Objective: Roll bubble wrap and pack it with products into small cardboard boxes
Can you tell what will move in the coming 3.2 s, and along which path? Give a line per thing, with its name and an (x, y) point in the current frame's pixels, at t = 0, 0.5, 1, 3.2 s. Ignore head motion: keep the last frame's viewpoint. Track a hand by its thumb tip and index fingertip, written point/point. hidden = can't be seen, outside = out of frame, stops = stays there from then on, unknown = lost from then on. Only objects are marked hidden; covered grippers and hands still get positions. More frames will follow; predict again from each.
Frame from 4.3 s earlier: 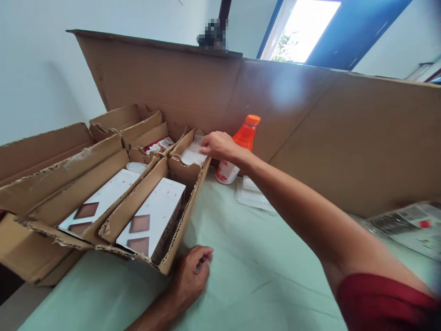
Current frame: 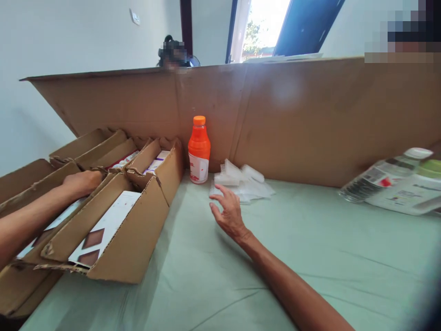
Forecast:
loosely rolled bubble wrap piece: hidden hidden (173, 228) (228, 191)
right hand: (212, 203)/(209, 198) (207, 211)/(202, 207) (164, 265)/(171, 194) (233, 180)/(234, 173)

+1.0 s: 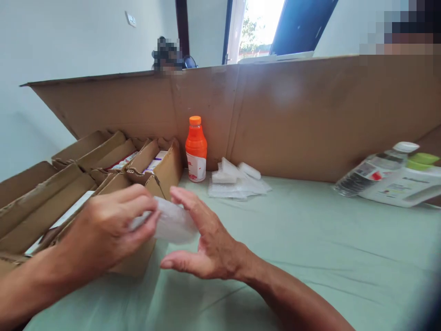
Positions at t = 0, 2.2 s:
loosely rolled bubble wrap piece: (171, 222) (226, 189)
right hand: (162, 255)/(168, 190) (230, 178)/(231, 171)

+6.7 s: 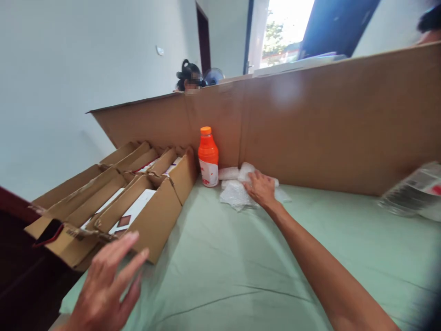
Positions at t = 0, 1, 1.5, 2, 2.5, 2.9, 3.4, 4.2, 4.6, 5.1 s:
cardboard box with white product carton: (141, 219) (177, 277) (240, 239) (242, 234) (248, 240) (252, 240) (244, 235) (237, 231) (245, 225) (237, 214)
long bubble wrap strip: (247, 173) (248, 175) (248, 175) (248, 175) (248, 175) (249, 172) (282, 156) outside outside outside
left hand: (130, 261)/(141, 239) (136, 310)/(132, 278) (209, 255)/(203, 236) (210, 253)/(199, 234) (208, 256)/(200, 239) (207, 257)/(200, 241) (208, 254)/(201, 235) (202, 251)/(199, 235) (205, 252)/(197, 228) (208, 254)/(199, 222)

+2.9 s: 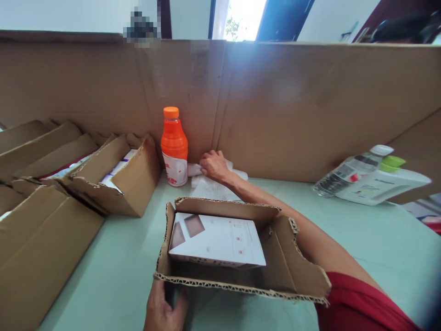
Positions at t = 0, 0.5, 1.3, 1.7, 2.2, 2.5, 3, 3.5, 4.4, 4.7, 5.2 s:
cardboard box with white product carton: (231, 250) (222, 246) (215, 245) (226, 240) (218, 230) (222, 249) stops
long bubble wrap strip: (222, 165) (263, 151) (346, 318) (346, 314) (346, 314) (346, 314) outside outside outside outside outside
left hand: (179, 282)/(168, 258) (179, 278)/(169, 253) (172, 285)/(166, 259) (176, 284)/(163, 247) (180, 288)/(166, 239) (178, 285)/(162, 239) outside outside unknown
right hand: (202, 168)/(200, 167) (332, 127)/(334, 129) outside (255, 286)/(253, 270) (247, 282)/(246, 246) (273, 326)/(268, 287) outside outside outside outside outside

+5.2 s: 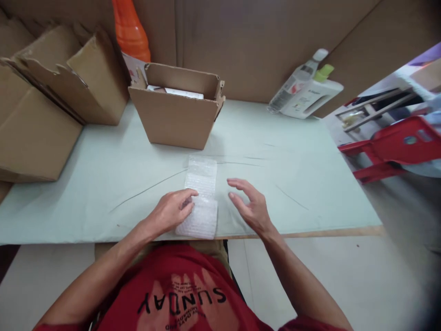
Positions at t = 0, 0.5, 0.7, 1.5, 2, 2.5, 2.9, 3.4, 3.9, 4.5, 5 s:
long bubble wrap strip: (200, 197) (199, 193) (196, 197) (193, 198) (192, 199) (187, 219) (173, 204) (186, 209) (222, 143) (217, 105) (212, 106)
left hand: (189, 204)/(197, 197) (189, 230)/(195, 208) (181, 224)/(188, 206) (180, 213)/(183, 199) (175, 218)/(169, 202) (178, 219)/(181, 208) (173, 215)/(165, 190) (176, 215)/(177, 193) (164, 149)/(164, 119) (162, 119)/(175, 103) (157, 122)/(158, 90)
right hand: (231, 194)/(228, 186) (204, 229)/(194, 223) (205, 224)/(200, 217) (207, 223)/(204, 209) (199, 211)/(196, 204) (196, 212)/(195, 199) (175, 231)/(177, 206) (193, 209)/(189, 200) (230, 127)/(228, 125) (220, 87)/(225, 89) (219, 87)/(217, 96)

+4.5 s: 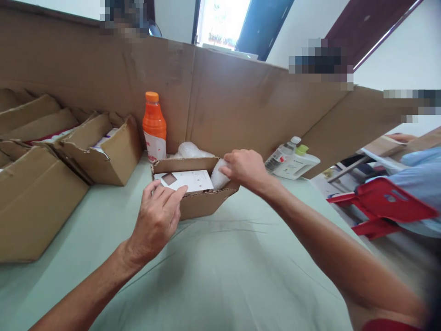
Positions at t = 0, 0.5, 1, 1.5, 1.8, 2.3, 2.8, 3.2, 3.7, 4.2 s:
cardboard box with white product carton: (193, 188) (191, 187) (190, 188) (251, 237) (253, 230) (349, 208) (319, 189) stops
cardboard box with purple tissue packs: (105, 150) (105, 150) (105, 150) (105, 150) (105, 150) (105, 150) (105, 150) (105, 150) (113, 147) (122, 225)
long bubble wrap strip: (220, 174) (216, 176) (217, 173) (296, 250) (295, 245) hidden hidden hidden hidden hidden
left hand: (175, 202)/(190, 188) (170, 205)/(179, 185) (173, 210)/(166, 192) (210, 240)/(204, 222) (228, 234)/(213, 215) (216, 263)/(222, 250) (212, 269)/(221, 260) (186, 239)/(193, 226) (111, 150)/(108, 132) unknown
right hand: (225, 167)/(228, 167) (225, 169)/(223, 174) (219, 201)/(219, 192) (285, 298)/(305, 263) (278, 277)/(311, 239) (345, 228)/(397, 225) unknown

